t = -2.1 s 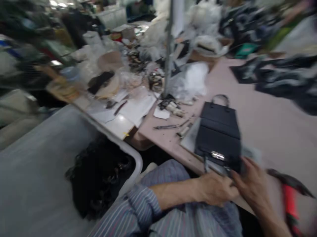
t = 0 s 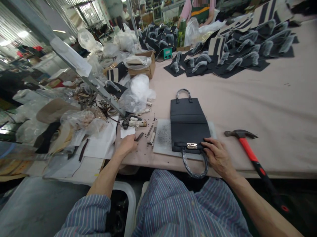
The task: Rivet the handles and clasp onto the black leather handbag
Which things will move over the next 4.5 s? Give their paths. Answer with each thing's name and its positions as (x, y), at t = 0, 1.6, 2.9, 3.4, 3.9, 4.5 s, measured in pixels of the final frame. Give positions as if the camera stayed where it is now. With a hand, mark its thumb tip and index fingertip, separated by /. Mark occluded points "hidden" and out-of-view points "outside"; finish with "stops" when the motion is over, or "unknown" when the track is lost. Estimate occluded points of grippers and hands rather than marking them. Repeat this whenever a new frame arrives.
wide two-prong metal punch: (153, 136) (148, 140) (168, 138) (170, 141) (166, 147) (166, 148)
left hand: (136, 143)/(135, 143) (145, 148)/(144, 145) (175, 142)/(174, 139) (177, 144)/(176, 141) (174, 147)/(174, 144) (174, 146)/(175, 144)

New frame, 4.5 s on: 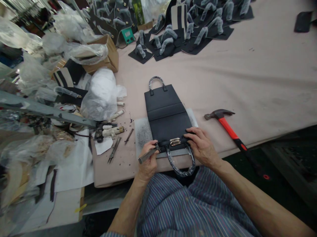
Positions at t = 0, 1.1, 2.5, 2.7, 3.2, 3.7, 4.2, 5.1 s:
red and black claw hammer: (233, 136) (233, 136) (231, 151) (230, 139) hidden (252, 113) (230, 125) (233, 131)
wide two-prong metal punch: (148, 155) (155, 140) (157, 140) (159, 139) (159, 139) (160, 139) (158, 138) (145, 137)
left hand: (156, 150)/(156, 149) (159, 144)/(161, 142) (159, 146)/(162, 144) (159, 146)/(162, 144) (160, 146)/(162, 145) (160, 146)/(163, 144) (161, 146)/(163, 142) (152, 139)/(154, 137)
right hand: (190, 140)/(184, 136) (197, 139)/(194, 129) (224, 148)/(224, 152) (226, 145)/(228, 154) (239, 154)/(239, 156) unknown

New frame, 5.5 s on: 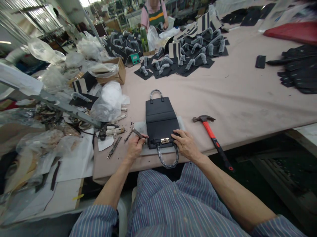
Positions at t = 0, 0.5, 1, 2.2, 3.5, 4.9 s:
wide two-prong metal punch: (140, 134) (159, 132) (165, 131) (167, 130) (171, 132) (177, 128)
left hand: (145, 137)/(147, 136) (165, 135)/(166, 132) (172, 134)/(172, 131) (173, 133)/(173, 132) (177, 135)/(178, 134) (178, 135)/(180, 133)
right hand: (176, 140)/(171, 135) (181, 144)/(177, 133) (181, 143)/(180, 135) (183, 143)/(183, 134) (191, 143)/(191, 135) (209, 148)/(214, 146)

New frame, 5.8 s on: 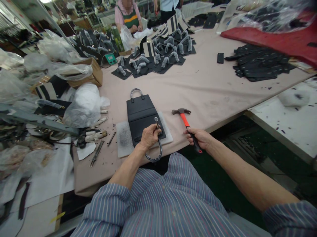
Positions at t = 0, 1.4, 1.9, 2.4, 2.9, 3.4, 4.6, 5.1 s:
wide two-prong metal punch: (158, 122) (159, 128) (157, 124) (156, 121) (131, 120) (103, 148) (108, 142) (108, 142)

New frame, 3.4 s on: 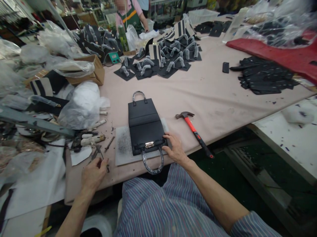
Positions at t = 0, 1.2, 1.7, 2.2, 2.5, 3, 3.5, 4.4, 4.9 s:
wide two-prong metal punch: (101, 155) (108, 148) stops
narrow dark metal punch: (94, 155) (94, 155) (94, 155) (94, 155) (94, 155) (94, 155) (94, 155) (94, 156) (103, 143)
left hand: (106, 159)/(102, 167) (138, 148)/(135, 145) (136, 152)/(141, 151) unknown
right hand: (164, 146)/(164, 137) (166, 147)/(165, 137) (164, 147)/(160, 147) (158, 147)/(156, 145) (163, 148)/(162, 148) (166, 147)/(158, 147) (165, 148)/(160, 139) stops

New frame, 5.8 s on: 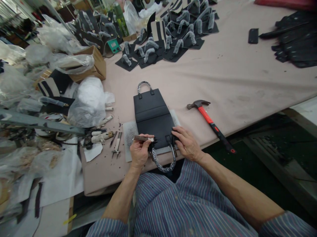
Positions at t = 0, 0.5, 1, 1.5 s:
narrow dark metal punch: (144, 138) (148, 139) (154, 141) (153, 141)
left hand: (150, 139)/(147, 138) (152, 140)/(153, 138) (155, 141)/(157, 139) (156, 140)/(157, 138)
right hand: (177, 142)/(171, 132) (177, 142)/(171, 132) (187, 137)/(184, 126) (211, 132)/(211, 126)

